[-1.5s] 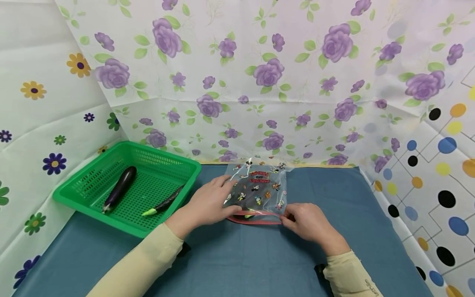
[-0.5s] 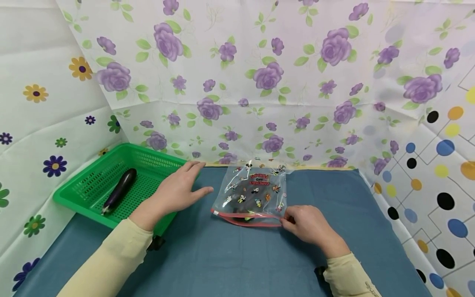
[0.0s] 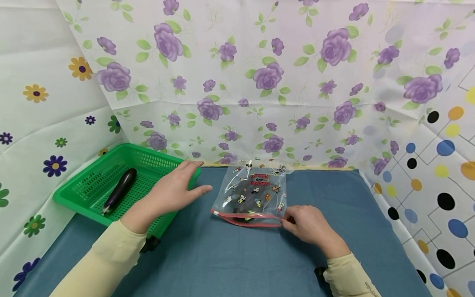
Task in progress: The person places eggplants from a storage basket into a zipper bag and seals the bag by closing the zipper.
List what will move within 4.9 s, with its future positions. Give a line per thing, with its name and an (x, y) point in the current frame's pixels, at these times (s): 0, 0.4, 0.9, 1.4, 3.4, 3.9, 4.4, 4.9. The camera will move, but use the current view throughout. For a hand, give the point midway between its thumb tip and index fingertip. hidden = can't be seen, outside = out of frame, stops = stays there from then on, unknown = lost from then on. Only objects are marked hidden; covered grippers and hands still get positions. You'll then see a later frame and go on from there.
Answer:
dark green cucumber with light green tip: (165, 205) (165, 205) (165, 205) (165, 205) hidden hidden (168, 198) (170, 195)
left hand: (205, 174) (196, 168) (187, 174) (183, 182) unknown

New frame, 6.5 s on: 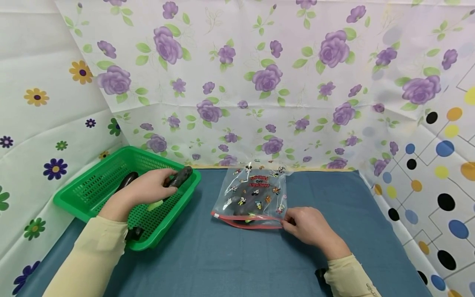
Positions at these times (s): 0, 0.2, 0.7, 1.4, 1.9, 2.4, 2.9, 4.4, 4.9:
dark green cucumber with light green tip: (173, 185) (174, 183) (178, 177) (182, 171) (188, 174) (195, 178) (202, 182) (222, 200) (228, 208)
left hand: (179, 181) (180, 179) (183, 173) (184, 167) (192, 170) (198, 173) (206, 178) (226, 195) (232, 203)

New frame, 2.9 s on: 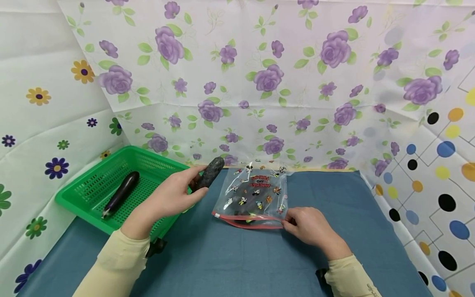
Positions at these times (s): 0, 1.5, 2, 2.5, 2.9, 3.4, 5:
dark green cucumber with light green tip: (203, 181) (223, 200) (229, 208) (234, 215) (238, 221) (240, 226) (243, 230)
left hand: (207, 177) (227, 195) (233, 202) (238, 210) (242, 215) (244, 222) (247, 227)

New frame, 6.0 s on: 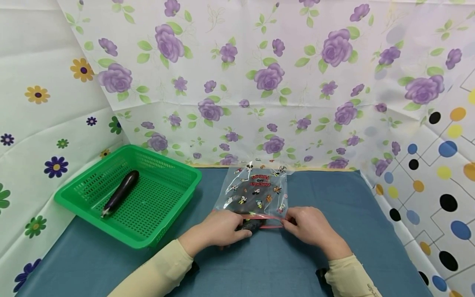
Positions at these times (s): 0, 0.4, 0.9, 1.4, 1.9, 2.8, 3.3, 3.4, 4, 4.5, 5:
dark green cucumber with light green tip: (247, 227) (248, 226) (251, 225) (255, 223) (257, 221) (261, 216) (263, 213) (263, 212) (265, 209) (267, 206) (268, 204)
left hand: (242, 233) (241, 233) (238, 233) (234, 233) (240, 232) (240, 230) (242, 231) (243, 231) (244, 227) (246, 226) (248, 225)

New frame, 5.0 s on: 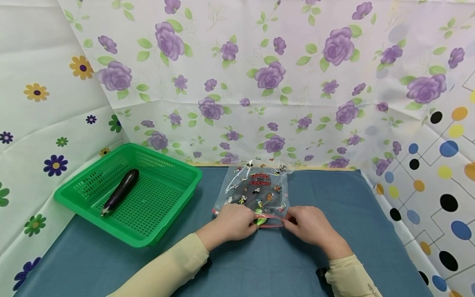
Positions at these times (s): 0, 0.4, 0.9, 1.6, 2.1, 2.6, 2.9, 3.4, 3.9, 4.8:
left hand: (249, 224) (250, 221) (249, 220) (244, 216) (243, 194) (236, 179) (227, 168) (212, 155) (195, 147) (171, 140)

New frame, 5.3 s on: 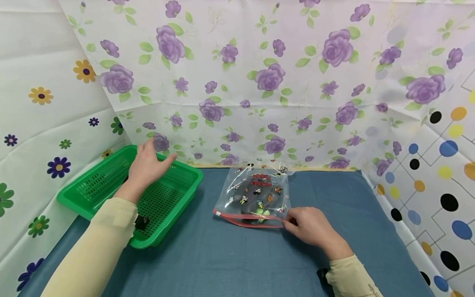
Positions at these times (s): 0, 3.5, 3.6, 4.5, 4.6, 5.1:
dark purple eggplant: hidden hidden (138, 190) (139, 176) (141, 172) (152, 165)

